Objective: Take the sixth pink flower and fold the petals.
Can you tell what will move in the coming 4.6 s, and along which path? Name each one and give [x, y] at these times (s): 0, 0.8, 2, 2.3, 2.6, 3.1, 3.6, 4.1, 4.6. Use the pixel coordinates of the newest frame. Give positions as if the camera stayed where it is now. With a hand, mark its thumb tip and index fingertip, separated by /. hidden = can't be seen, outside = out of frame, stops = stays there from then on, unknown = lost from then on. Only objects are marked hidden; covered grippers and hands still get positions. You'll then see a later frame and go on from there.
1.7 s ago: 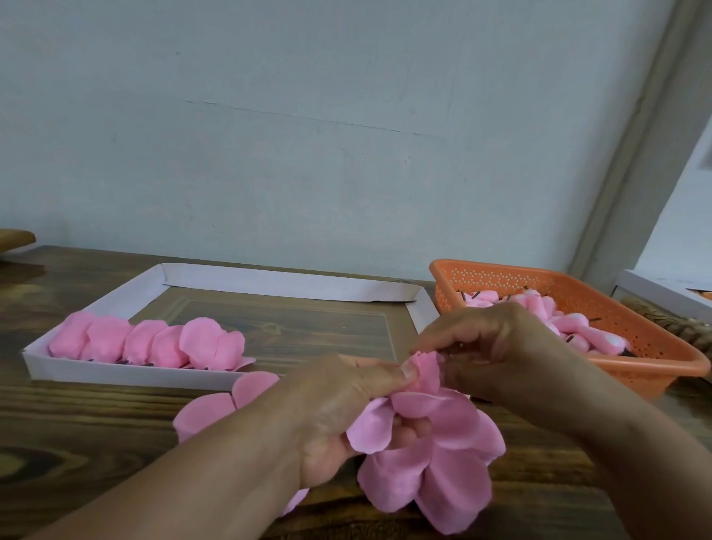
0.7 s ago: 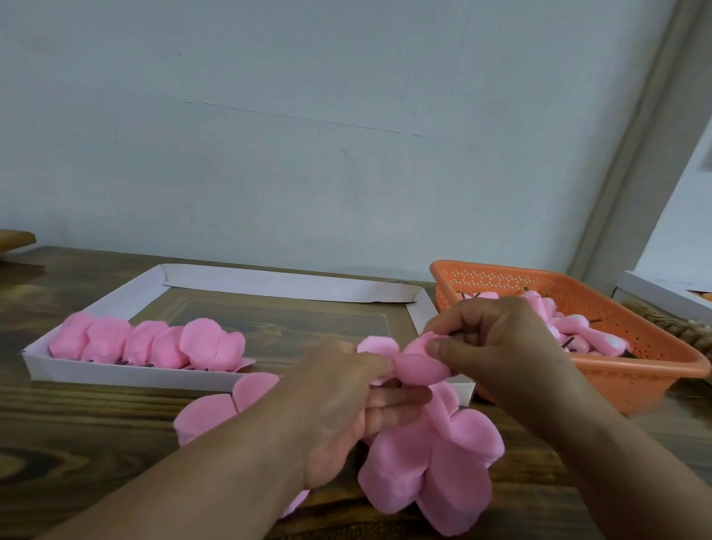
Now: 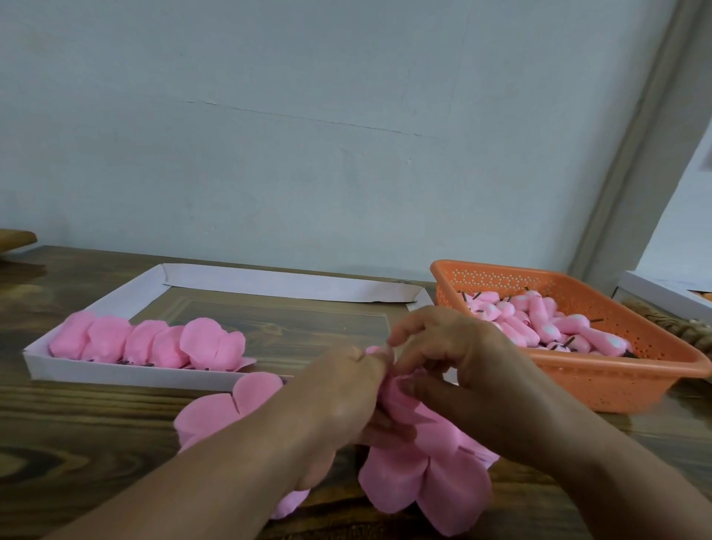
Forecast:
pink folded flower: [400, 390] [419, 384] [421, 386] [421, 399] [419, 399] [419, 401] [422, 382] [425, 376] [420, 375]
left hand: [393, 345]/[418, 378] [395, 359]/[417, 370] [403, 348]/[426, 374] [457, 387]/[432, 385] [415, 418]/[437, 396] [464, 417]/[436, 384] [396, 381]/[439, 382] [430, 402]/[442, 384] [413, 363]/[418, 352]
right hand: [403, 383]/[393, 394] [413, 357]/[415, 355] [418, 365]/[415, 361] [410, 377]/[404, 372] [413, 372]/[409, 372] [409, 375]/[406, 373] [427, 365]/[424, 363] stops

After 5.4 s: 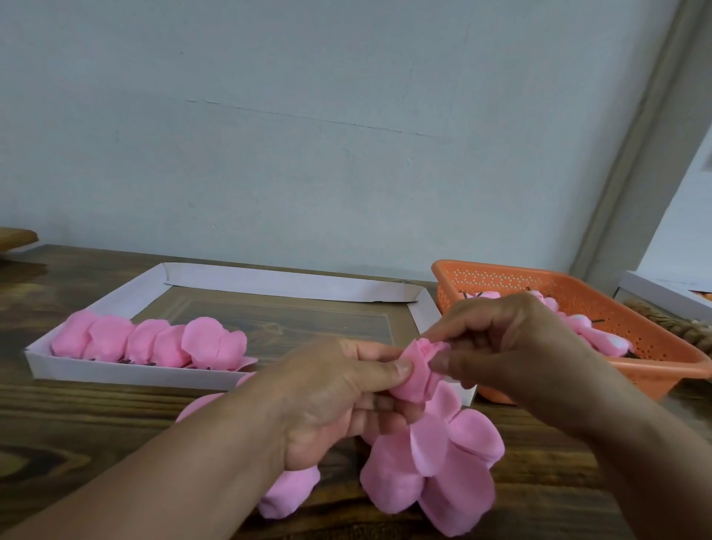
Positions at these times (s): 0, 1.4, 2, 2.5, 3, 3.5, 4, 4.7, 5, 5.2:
pink folded flower: [419, 372] [423, 386] [423, 386] [425, 386] [422, 387] [424, 389] [417, 376] [409, 359] [416, 350] [413, 353]
left hand: [419, 369]/[436, 374] [425, 347]/[434, 395] [423, 369]/[458, 400] [431, 363]/[460, 386] [435, 369]/[457, 397] [441, 375]/[458, 398] [424, 380]/[440, 395] [411, 358]/[439, 367] [427, 381]/[449, 371] [422, 351]/[442, 366]
right hand: [426, 365]/[416, 355] [424, 361]/[431, 363] [422, 360]/[425, 365] [421, 356]/[428, 355] [415, 358]/[410, 346] [412, 372]/[410, 357] [437, 381]/[418, 333] [406, 366]/[413, 374] [412, 363]/[421, 371] [412, 358]/[435, 373]

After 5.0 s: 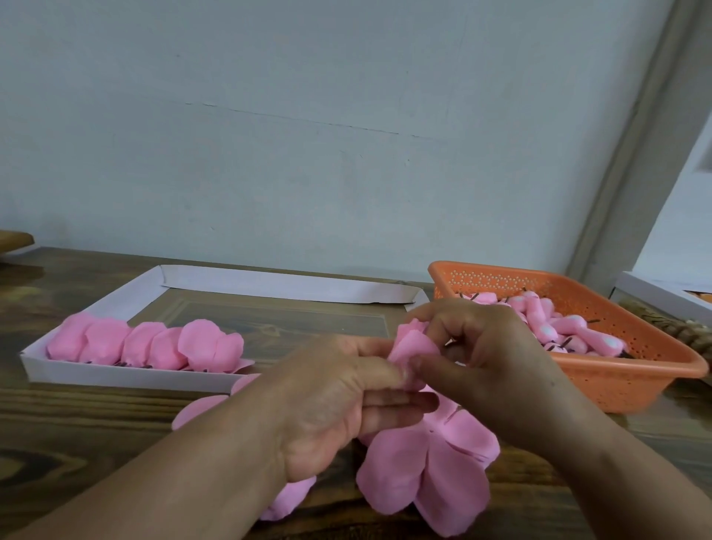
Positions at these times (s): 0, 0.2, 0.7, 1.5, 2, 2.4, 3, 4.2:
pink folded flower: [411, 352] [408, 354] [408, 349] [410, 348] [404, 345] [404, 346] [406, 356] [416, 385]
left hand: [421, 383]/[443, 372] [416, 352]/[436, 367] [410, 353]/[440, 371] [413, 355]/[438, 369] [408, 339]/[432, 367] [408, 346]/[430, 360] [429, 350]/[437, 356] [449, 393]/[454, 414]
right hand: [407, 364]/[416, 372] [407, 359]/[430, 374] [433, 358]/[433, 337] [415, 327]/[428, 345] [421, 341]/[424, 350] [414, 335]/[415, 303] [404, 342]/[399, 347] [436, 369]/[418, 357]

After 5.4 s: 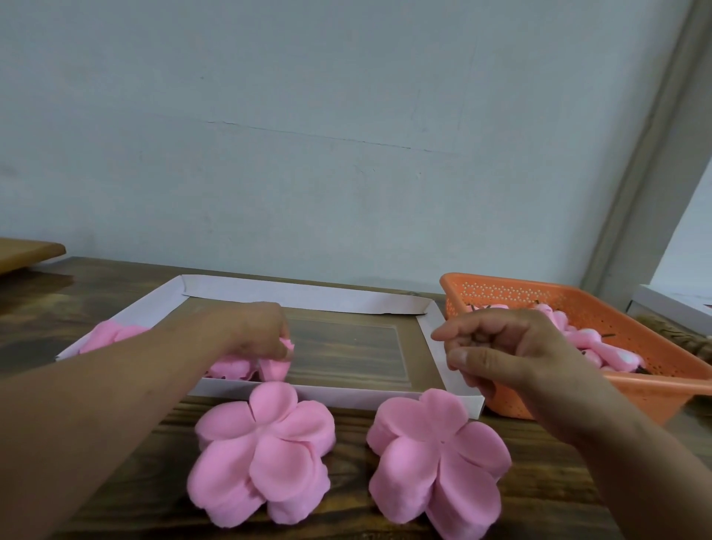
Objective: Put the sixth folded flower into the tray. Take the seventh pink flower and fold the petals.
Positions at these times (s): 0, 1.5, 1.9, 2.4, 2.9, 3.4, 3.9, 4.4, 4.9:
pink five-petal flower piece: [441, 448] [441, 448] [441, 448] [441, 448] [442, 450] [444, 445] [456, 445] [468, 437] [459, 372]
left hand: [291, 349]/[282, 355] [317, 309]/[307, 314] [435, 425]/[425, 378] [423, 431]/[406, 432] [419, 414]/[425, 435] [431, 398]/[440, 402] [455, 399]/[444, 407] [443, 380]/[430, 387] [370, 279]/[473, 364]
right hand: [445, 358]/[431, 342] [444, 368]/[435, 360] [440, 387]/[420, 368] [444, 391]/[433, 390] [440, 402]/[443, 413] [429, 392]/[410, 382] [429, 357]/[424, 393] [449, 390]/[448, 384] [467, 321]/[458, 327]

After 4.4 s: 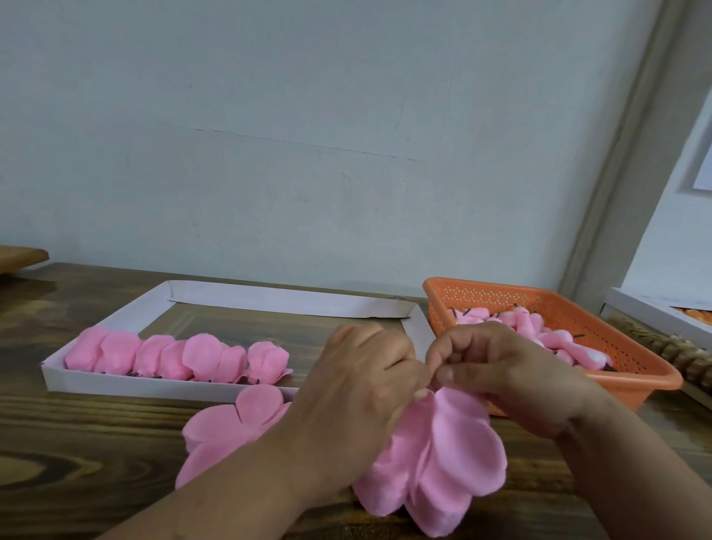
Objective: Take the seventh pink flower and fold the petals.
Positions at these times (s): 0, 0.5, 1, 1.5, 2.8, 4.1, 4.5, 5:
pink five-petal flower piece: [439, 429] [432, 370] [404, 348] [375, 346] [385, 348] [385, 356] [390, 370] [393, 371]
pink foam bud with stem: hidden hidden hidden hidden [472, 319] [400, 340] [401, 353] [402, 345]
left hand: [419, 379]/[409, 385] [351, 284]/[448, 363] [398, 308]/[434, 323] [362, 332]/[384, 336] [363, 334]/[388, 332] [371, 352]/[394, 351] [379, 350]/[408, 346] [402, 371]/[412, 363]
right hand: [425, 387]/[424, 382] [443, 323]/[433, 328] [430, 336]/[422, 340] [469, 310]/[461, 321] [479, 320]/[485, 325] [400, 348]/[396, 334] [400, 360]/[399, 347] [401, 360]/[402, 345]

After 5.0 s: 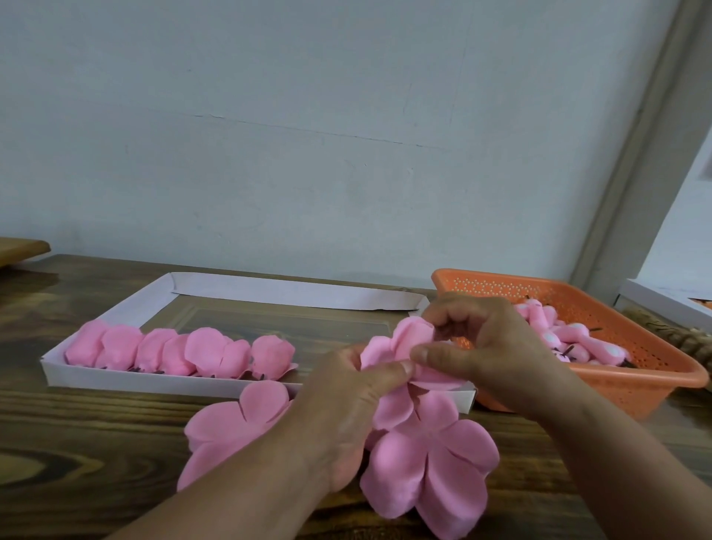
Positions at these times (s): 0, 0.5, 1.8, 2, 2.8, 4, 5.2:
pink five-petal flower piece: [404, 369] [395, 362] [403, 381] [408, 390] [413, 384] [412, 387] [402, 405]
pink foam bud with stem: [413, 341] [407, 345] [401, 370] [401, 374] [407, 365] [410, 371] [400, 388]
left hand: [412, 368]/[423, 360] [379, 339]/[405, 358] [393, 341]/[426, 364] [393, 322]/[434, 364] [399, 372]/[419, 375] [395, 372]/[414, 398] [393, 297]/[455, 390]
right hand: [412, 356]/[412, 342] [398, 353]/[407, 342] [389, 377]/[394, 369] [388, 383]/[375, 333] [396, 373]/[406, 360] [422, 346]/[422, 367] [396, 376]/[385, 376]

